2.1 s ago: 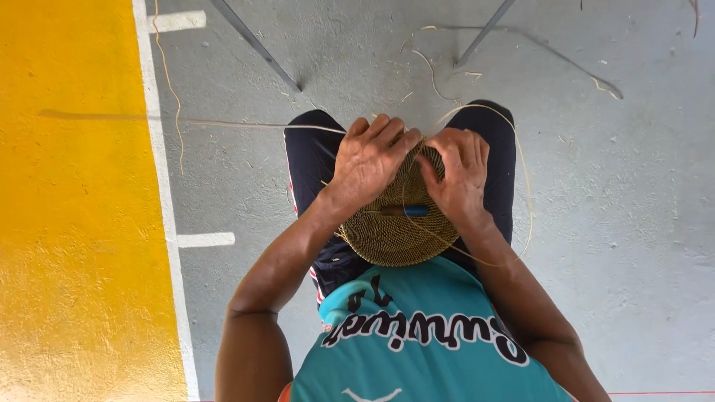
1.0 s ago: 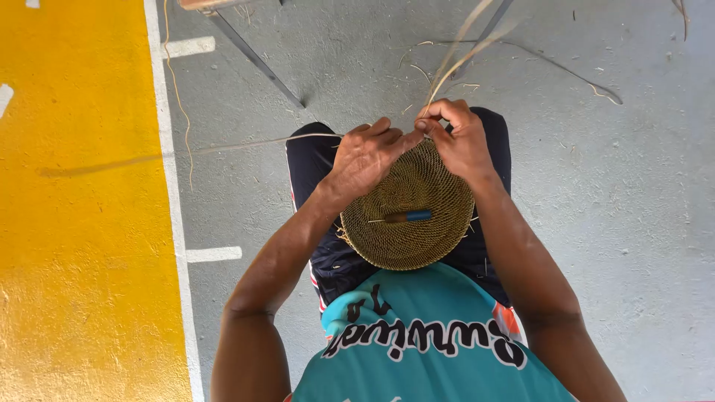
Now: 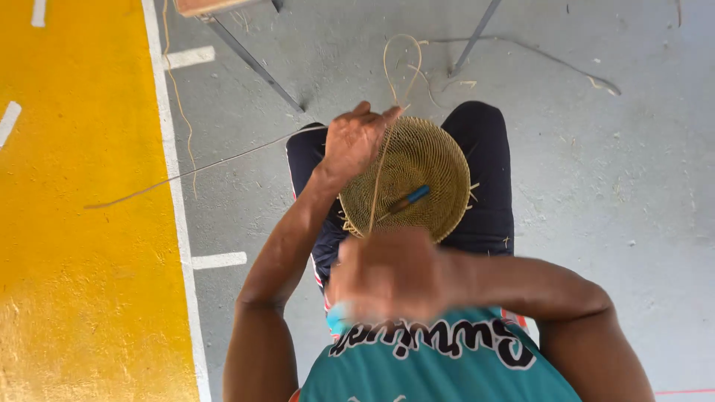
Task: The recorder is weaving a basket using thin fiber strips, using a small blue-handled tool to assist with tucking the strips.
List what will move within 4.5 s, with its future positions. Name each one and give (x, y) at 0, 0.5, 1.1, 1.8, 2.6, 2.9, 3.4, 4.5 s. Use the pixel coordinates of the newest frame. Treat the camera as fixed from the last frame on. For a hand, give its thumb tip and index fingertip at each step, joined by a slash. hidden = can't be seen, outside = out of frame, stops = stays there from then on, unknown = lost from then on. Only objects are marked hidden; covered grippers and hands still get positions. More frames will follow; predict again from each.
round woven basket: (404, 182) (409, 202) (410, 201) (410, 199) (412, 199) (408, 186) (417, 186) (421, 185)
blue-handled awl: (408, 200) (408, 200) (408, 200) (408, 200) (408, 200) (413, 192) hidden (400, 184)
pale fiber weaving strip: (379, 173) (453, 163) (456, 159) (459, 149) (474, 144) (437, 101) (447, 97) (414, 112)
long dark core strand: (207, 166) (215, 170) (223, 170) (222, 166) (225, 172) (219, 173) (222, 184) (226, 215)
left hand: (381, 124)/(395, 107) (391, 150)/(404, 120) (393, 153)/(398, 130) (397, 151)/(398, 134) (393, 150)/(394, 130) (385, 132)/(383, 122) (383, 133)/(376, 123) (380, 137)/(373, 132)
right hand: (356, 311)/(340, 302) (411, 121)/(409, 115) (409, 135)/(411, 132) (404, 135)/(410, 134) (408, 136)/(412, 136) (430, 179)/(435, 175) (418, 180)/(410, 159) (393, 162)/(395, 141)

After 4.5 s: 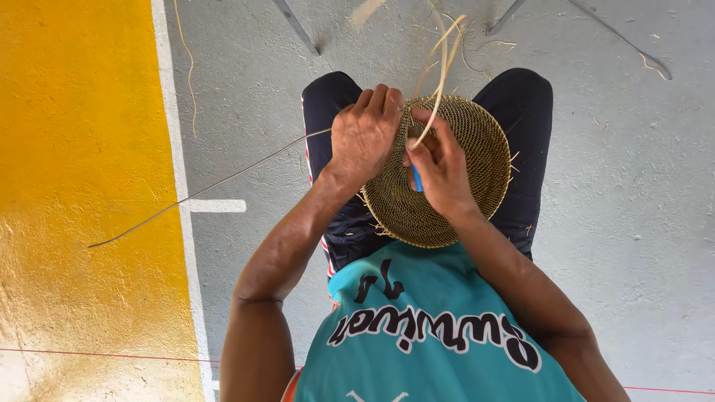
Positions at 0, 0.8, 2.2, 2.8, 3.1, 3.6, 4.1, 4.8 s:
round woven basket: (436, 171) (439, 170) (437, 173) (438, 174) (440, 177) (420, 175) (403, 179) (407, 192)
blue-handled awl: (414, 170) (419, 153) (412, 159) (413, 162) (416, 174) (420, 190) stops
pale fiber weaving strip: (441, 84) (423, 245) (405, 250) (436, 246) (402, 200) (437, 233) (485, 186) (433, 232)
long dark core strand: (212, 185) (220, 198) (220, 191) (220, 192) (225, 187) (198, 123) (180, 115) (155, 106)
left hand: (397, 109)/(389, 103) (394, 114)/(382, 107) (388, 118)/(387, 108) (389, 128)/(390, 108) (389, 125)/(396, 108) (401, 112)/(407, 99) (407, 122)/(412, 103) (416, 138)/(432, 119)
right hand: (409, 141)/(413, 116) (399, 151)/(409, 124) (395, 162)/(400, 126) (396, 165)/(396, 128) (401, 162)/(401, 129) (457, 140)/(463, 126) (435, 124)/(443, 121) (436, 101)/(442, 95)

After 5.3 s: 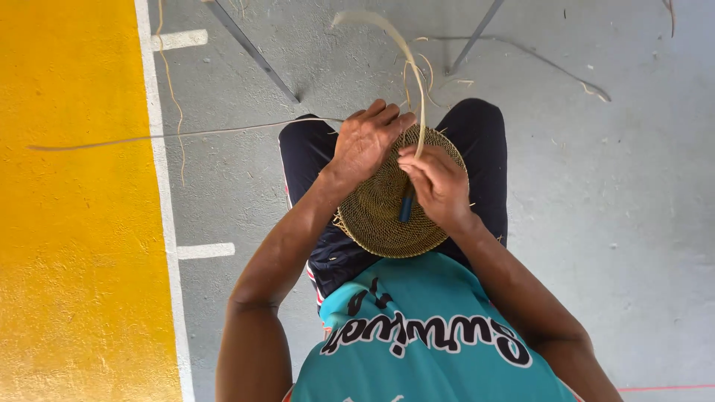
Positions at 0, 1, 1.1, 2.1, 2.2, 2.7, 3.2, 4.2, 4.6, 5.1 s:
round woven basket: (401, 192) (402, 182) (403, 182) (403, 181) (404, 181) (405, 180) (407, 180) (409, 184) (402, 184) (390, 181)
pale fiber weaving strip: (416, 73) (454, 145) (458, 144) (466, 163) (467, 161) (467, 153) (475, 156) (473, 142) (386, 192) (380, 190)
long dark core strand: (190, 133) (210, 125) (212, 126) (215, 125) (215, 126) (216, 125) (206, 125) (222, 134) (214, 133) (212, 151)
left hand: (402, 134)/(408, 120) (398, 132)/(412, 103) (396, 132)/(410, 97) (399, 132)/(403, 102) (401, 132)/(403, 101) (400, 133)/(404, 101) (397, 140)/(407, 108) (400, 137)/(397, 121) (402, 117)/(387, 126) (381, 115)/(377, 122)
right hand: (406, 165)/(405, 160) (420, 99)/(421, 94) (424, 96)/(423, 91) (419, 111)/(421, 106) (419, 111)/(422, 106) (415, 114)/(418, 109) (413, 123)/(414, 123) (412, 122)/(412, 125) (413, 115)/(418, 114) outside

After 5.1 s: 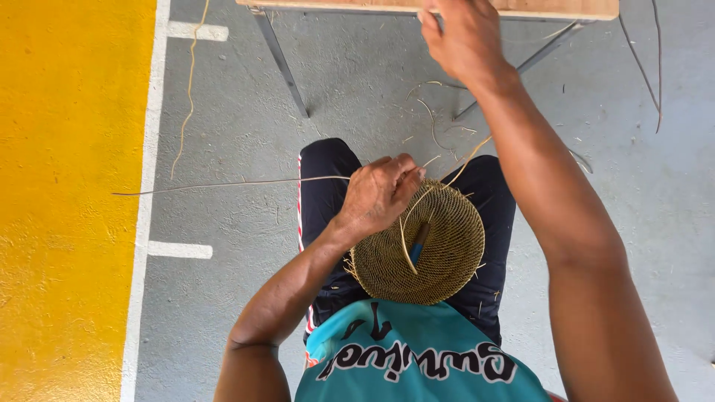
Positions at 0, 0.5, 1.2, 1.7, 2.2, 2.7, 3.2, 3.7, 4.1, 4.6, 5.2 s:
round woven basket: (417, 241) (418, 239) (423, 234) (427, 237) (428, 236) (432, 238) (428, 238) (421, 225) (423, 232) (419, 231) (425, 236)
pale fiber weaving strip: (406, 248) (402, 243) (399, 241) (416, 207) (415, 209) (414, 216) (415, 218) (436, 253) (431, 188) (453, 221) (409, 134)
long dark core strand: (232, 183) (236, 190) (186, 175) (191, 179) (205, 182) (213, 184) (233, 202) (223, 201) (238, 157) (224, 164) (240, 176)
small metal clipper: hidden outside (427, 156) (431, 153) (453, 157) (422, 165) (449, 8) hidden hidden hidden hidden
left hand: (419, 173)/(411, 177) (404, 161)/(406, 172) (417, 162)/(407, 159) (424, 167)/(413, 166) (415, 161)/(407, 158) (419, 168)/(412, 167) (412, 166)/(405, 171) (410, 179)/(412, 160) (419, 172)/(416, 166) (416, 179)/(418, 169) (419, 181)/(432, 162)
right hand: (428, 16)/(432, 10) outside (434, 162)/(430, 135) (437, 159)/(436, 145) (462, 161)/(449, 150) (431, 169)/(427, 166) (447, 18)/(455, 11) unknown

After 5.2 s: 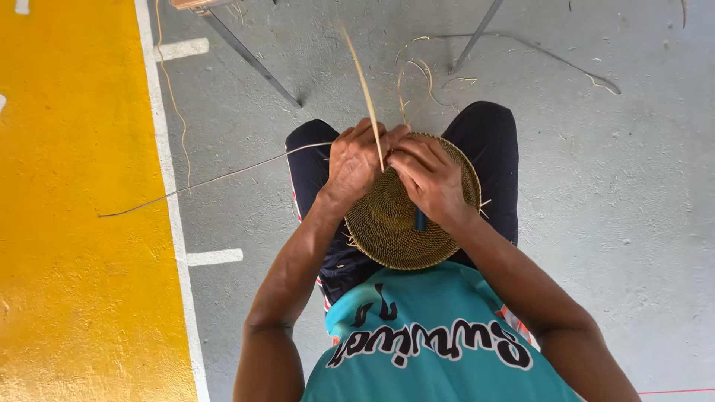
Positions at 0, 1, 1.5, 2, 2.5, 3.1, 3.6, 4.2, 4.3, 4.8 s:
round woven basket: (412, 202) (405, 203) (399, 201) (399, 194) (398, 190) (399, 192) (400, 193) (401, 194) (402, 199) (402, 204)
pale fiber weaving strip: (368, 100) (536, 137) (464, 165) (473, 178) (505, 167) (479, 222) (477, 196) (441, 175) (405, 87) (408, 108)
long dark core strand: (216, 179) (191, 183) (173, 151) (190, 165) (198, 161) (178, 158) (200, 149) (208, 153) (216, 158) (205, 170)
left hand: (396, 147)/(402, 125) (384, 143)/(396, 130) (392, 155)/(407, 130) (390, 149)/(392, 116) (386, 156)/(391, 120) (392, 156)/(391, 118) (393, 147)/(390, 116) (391, 145)/(390, 132) (390, 146)/(388, 131) (387, 150)/(391, 136)
right hand: (394, 165)/(393, 157) (516, 56)/(516, 51) (407, 81)/(403, 79) (422, 91)/(421, 87) (430, 97)/(426, 95) (406, 136)/(403, 128) (403, 137)/(399, 132) (430, 114)/(423, 103) (452, 115)/(445, 110) (415, 129)/(415, 126)

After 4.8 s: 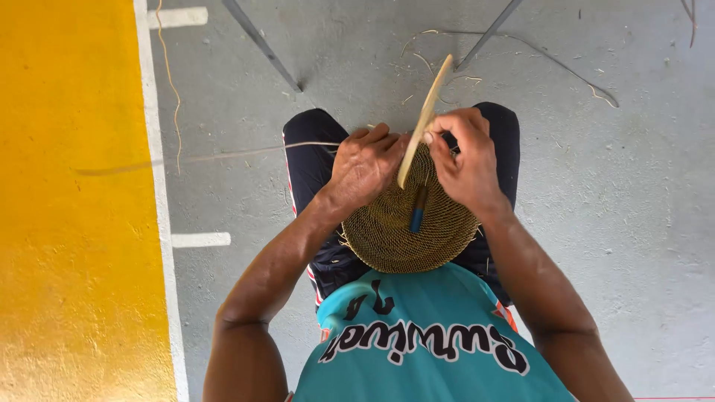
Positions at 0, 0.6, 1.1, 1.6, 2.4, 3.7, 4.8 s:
pale fiber weaving strip: (427, 112) (417, 110) (393, 200) (515, 111) (534, 264) (595, 158) (391, 203)
long dark core strand: (209, 156) (224, 155) (216, 168) (183, 140) (191, 114) (182, 151) (202, 141)
left hand: (400, 152)/(405, 139) (408, 158)/(419, 133) (398, 147)/(413, 136) (405, 148)/(422, 125) (394, 153)/(383, 131) (403, 146)/(404, 135) (400, 140)/(412, 123)
right hand: (432, 134)/(433, 131) (406, 180)/(404, 173) (372, 268)/(382, 261) (484, 149)/(474, 137) (424, 150)/(432, 143) (417, 157)/(427, 143) (358, 327)/(353, 324)

